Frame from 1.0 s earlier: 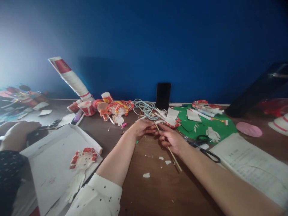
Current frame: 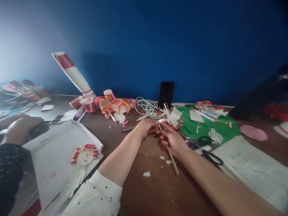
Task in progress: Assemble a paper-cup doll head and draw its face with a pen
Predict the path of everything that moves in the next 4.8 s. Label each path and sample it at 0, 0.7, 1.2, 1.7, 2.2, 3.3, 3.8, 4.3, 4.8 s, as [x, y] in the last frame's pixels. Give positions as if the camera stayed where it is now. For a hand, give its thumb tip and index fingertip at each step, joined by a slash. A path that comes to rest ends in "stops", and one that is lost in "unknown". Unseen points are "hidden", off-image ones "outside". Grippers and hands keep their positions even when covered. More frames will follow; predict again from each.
paper-cup doll with red curls and white strips: [173, 118] [173, 119] [173, 119] [174, 118] [173, 119] [176, 122] stops

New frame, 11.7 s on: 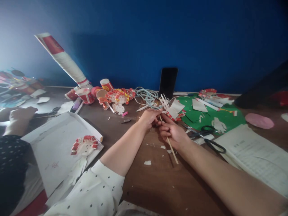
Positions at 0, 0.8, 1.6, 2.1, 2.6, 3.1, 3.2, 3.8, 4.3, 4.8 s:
left hand: [163, 108]/[159, 113] [161, 112]/[161, 115] stops

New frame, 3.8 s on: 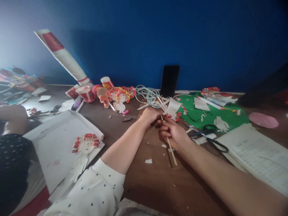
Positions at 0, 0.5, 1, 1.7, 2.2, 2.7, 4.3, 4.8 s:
left hand: [163, 113]/[159, 115] [164, 110]/[160, 114] [163, 112]/[161, 115] [163, 112]/[162, 115] [163, 113]/[160, 116] [162, 113]/[161, 114] [156, 105]/[155, 108] [162, 116]/[162, 114]

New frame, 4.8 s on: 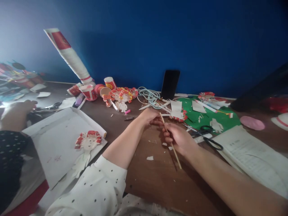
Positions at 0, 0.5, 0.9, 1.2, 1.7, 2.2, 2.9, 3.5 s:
wooden chopstick: [171, 141] [168, 135] [170, 133] [170, 134] [170, 135] stops
left hand: [163, 116]/[163, 114] [160, 114]/[159, 114] [158, 111]/[160, 112] [160, 111]/[160, 111] [162, 110]/[160, 111] [162, 112]/[161, 111] stops
right hand: [163, 126]/[163, 126] [161, 120]/[162, 119] [163, 119]/[162, 113] stops

